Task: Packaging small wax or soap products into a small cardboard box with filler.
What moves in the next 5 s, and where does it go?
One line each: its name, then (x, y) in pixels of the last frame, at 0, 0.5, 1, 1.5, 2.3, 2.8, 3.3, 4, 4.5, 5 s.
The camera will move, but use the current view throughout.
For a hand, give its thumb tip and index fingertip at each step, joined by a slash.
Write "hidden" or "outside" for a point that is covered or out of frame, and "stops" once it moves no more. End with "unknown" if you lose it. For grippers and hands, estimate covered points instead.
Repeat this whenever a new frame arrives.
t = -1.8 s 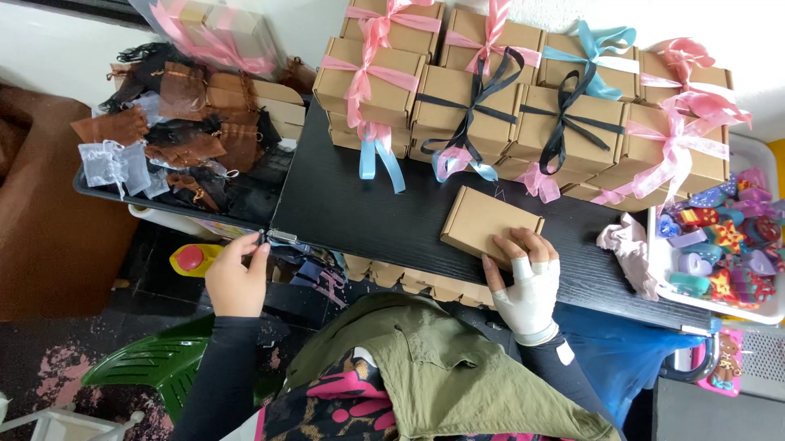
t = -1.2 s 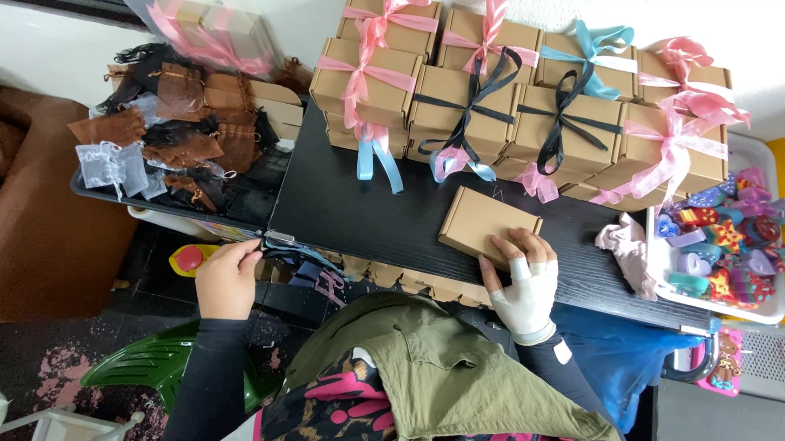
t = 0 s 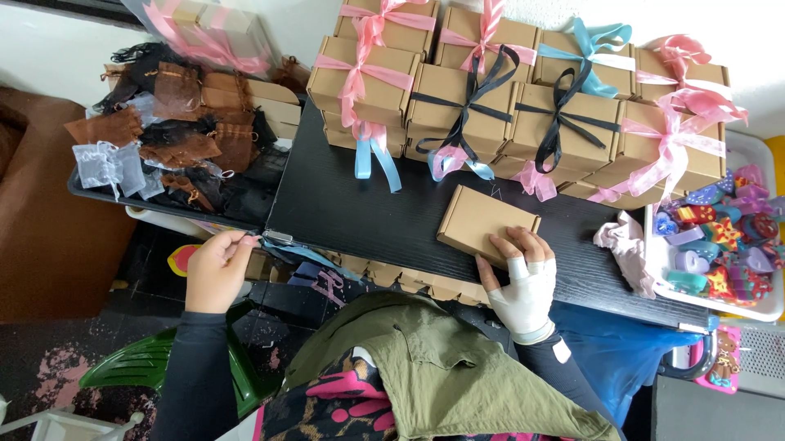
small brown cardboard box: (488, 225) (488, 225) (488, 225) (488, 225) (488, 225) (488, 225) (477, 236) (467, 295) (424, 290) (445, 287)
black ribbon: (261, 240) (249, 231) (329, 316) (452, 300) (566, 316) (460, 309) (424, 262) (465, 286) (499, 305) (516, 291)
left hand: (250, 239)/(251, 237) (243, 223)/(240, 223) (315, 319)/(317, 312) (442, 300)/(441, 292) (423, 257)/(417, 256) (415, 266)/(413, 269) (403, 234)/(435, 262) (450, 275)/(471, 267) (413, 250)/(444, 255) (427, 249)/(482, 274)
right hand: (481, 260)/(495, 238) (482, 259)/(495, 238) (466, 281)/(470, 263) (469, 326)/(468, 327) (661, 364)/(669, 375) (558, 285)/(578, 254) (478, 276)/(524, 220) (502, 291)/(473, 265) (545, 301)/(503, 299) (497, 290)/(488, 310)

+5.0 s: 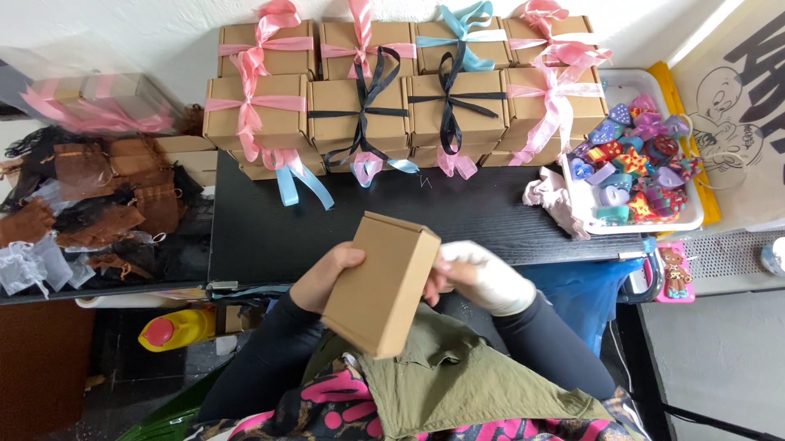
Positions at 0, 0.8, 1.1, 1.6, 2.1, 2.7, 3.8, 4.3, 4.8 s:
small brown cardboard box: (381, 284) (395, 232) stops
black ribbon: (457, 265) (475, 237) (478, 236) (462, 275) (443, 255) (378, 236) (483, 240) (504, 240) (514, 249)
left hand: (352, 254)/(416, 261) (385, 213)/(359, 240) (363, 216)/(339, 231) (471, 296)/(494, 268) (443, 264)/(461, 225) (491, 295)/(520, 257) (425, 281)/(438, 220) (427, 280)/(443, 222) (426, 281)/(433, 213)
right hand: (439, 271)/(438, 290) (521, 250)/(524, 264) (533, 226)/(534, 233) (420, 272)/(411, 248) (450, 242)/(438, 238) (455, 216)/(434, 216) (580, 204)/(561, 223) (599, 220)/(608, 205) (634, 251)/(647, 250)

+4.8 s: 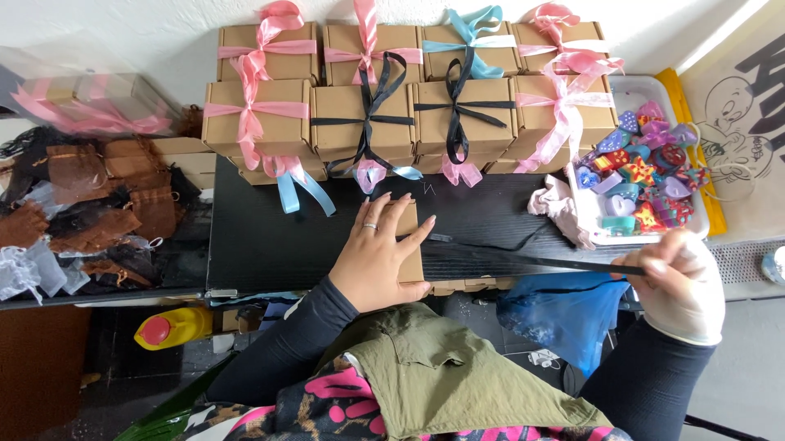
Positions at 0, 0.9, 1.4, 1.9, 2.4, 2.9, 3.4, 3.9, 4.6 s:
small brown cardboard box: (394, 240) (414, 240) (413, 240) (423, 247) (439, 257) (449, 268) (494, 271) (539, 233) (432, 258)
black ribbon: (515, 257) (404, 259) (402, 262) (414, 253) (430, 258) (448, 270) (469, 259) (526, 215) (430, 268)
left hand: (426, 288)/(434, 219) (436, 244)/(446, 203) (425, 235)/(423, 195) (415, 246)/(420, 210) (418, 252)/(422, 223) (403, 246)/(407, 220) (387, 271)/(395, 272) (443, 302)/(456, 307) (413, 264)/(401, 237)
right hand: (637, 262)/(651, 261) (435, 241)/(438, 237) (430, 224)/(434, 185) (438, 245)/(455, 241) (462, 274)/(470, 284) (486, 278)/(491, 304) (531, 278)/(532, 303) (514, 256)/(499, 268) (467, 278)/(465, 277)

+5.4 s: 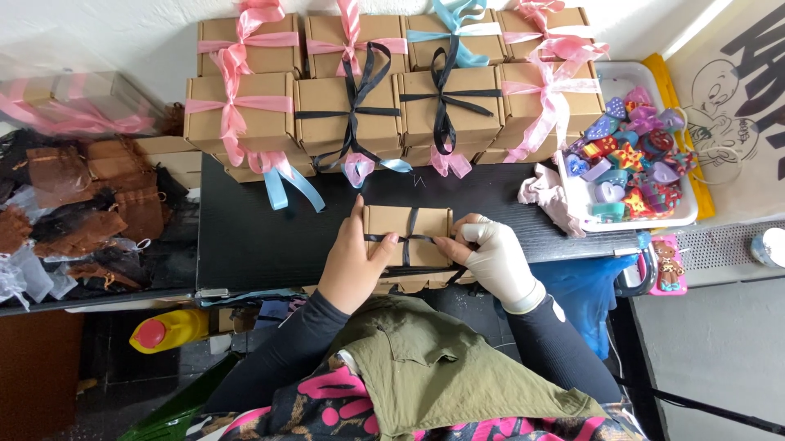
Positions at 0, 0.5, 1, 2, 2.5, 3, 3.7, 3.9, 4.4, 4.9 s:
black ribbon: (408, 238) (413, 235) (459, 262) (405, 232) (408, 232) (412, 234) (416, 234) (416, 232) (421, 224) (424, 220)
left hand: (393, 239)/(357, 196) (400, 239)/(364, 203) (444, 243)/(440, 236) (314, 201)/(310, 168) (338, 242)/(350, 212) (405, 227)/(396, 223) (411, 222)/(403, 211) (408, 220)/(404, 216) (426, 240)/(404, 229) (421, 233)/(407, 236)
right hand: (437, 247)/(458, 253) (445, 228)/(447, 252) (447, 228)/(441, 247) (445, 226)/(438, 251) (447, 227)/(439, 252) (446, 229)/(438, 251) (443, 236)/(445, 262) (445, 227)/(456, 255) (473, 184)/(479, 206) (439, 236)/(453, 231)

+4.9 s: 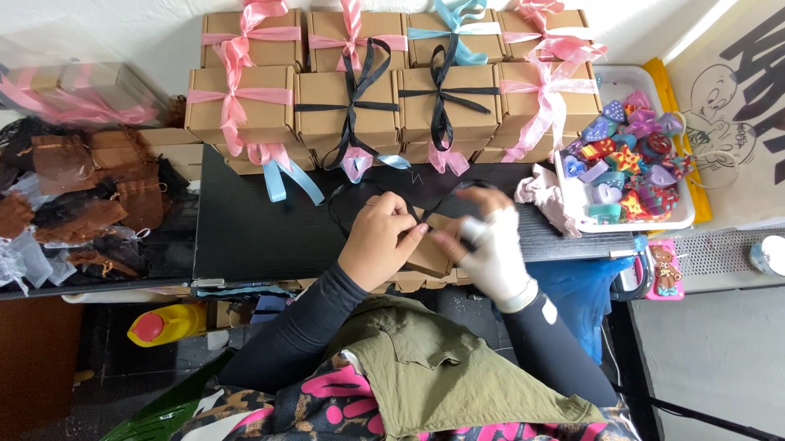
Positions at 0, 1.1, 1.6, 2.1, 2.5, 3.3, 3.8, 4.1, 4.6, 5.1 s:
black ribbon: (428, 218) (428, 211) (435, 243) (422, 226) (416, 231) (415, 235) (417, 235) (418, 237) (426, 244) (424, 235)
left hand: (425, 231)/(411, 234) (422, 221)/(412, 230) (426, 221)/(407, 232) (423, 257)/(415, 195) (400, 241)/(368, 228) (377, 244)/(359, 248) (377, 243)/(359, 244) (391, 255)/(378, 254) (398, 251)/(389, 254) (390, 235)/(377, 242)
right hand: (443, 234)/(457, 229) (421, 244)/(425, 228) (625, 367)/(560, 369) (454, 260)/(463, 261) (444, 242)/(455, 238) (448, 233)/(464, 233) (448, 228)/(463, 227) (453, 229)/(458, 233) (461, 224)/(464, 213) (443, 235)/(454, 233)

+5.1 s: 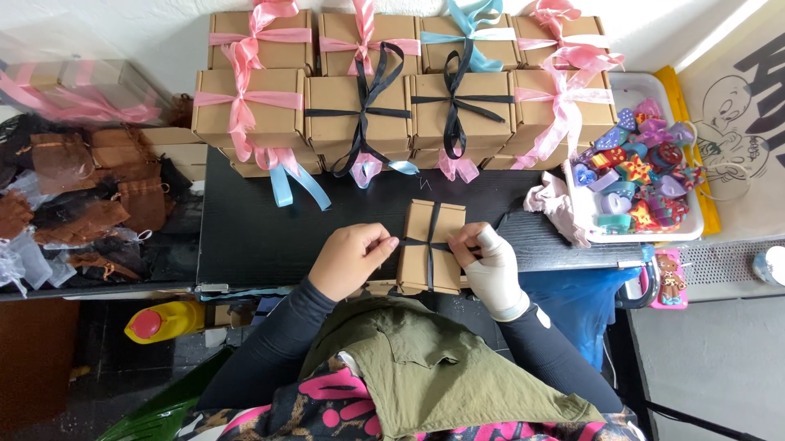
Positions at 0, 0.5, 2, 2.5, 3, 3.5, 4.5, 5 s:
black ribbon: (429, 243) (422, 235) (418, 233) (414, 233) (415, 231) (427, 224) (429, 239) (429, 247)
left hand: (395, 242)/(382, 249) (379, 230)/(366, 235) (400, 236)/(397, 250) (371, 242)/(376, 260) (403, 246)/(412, 225) (425, 230)/(429, 215) (422, 242)/(436, 223) (421, 238)/(434, 231)
right hand: (449, 243)/(460, 241) (450, 251)/(427, 237) (446, 251)/(423, 237) (448, 252)/(422, 237) (447, 253)/(423, 237) (450, 254)/(429, 242) (478, 215)/(468, 220) (430, 279)/(446, 283)

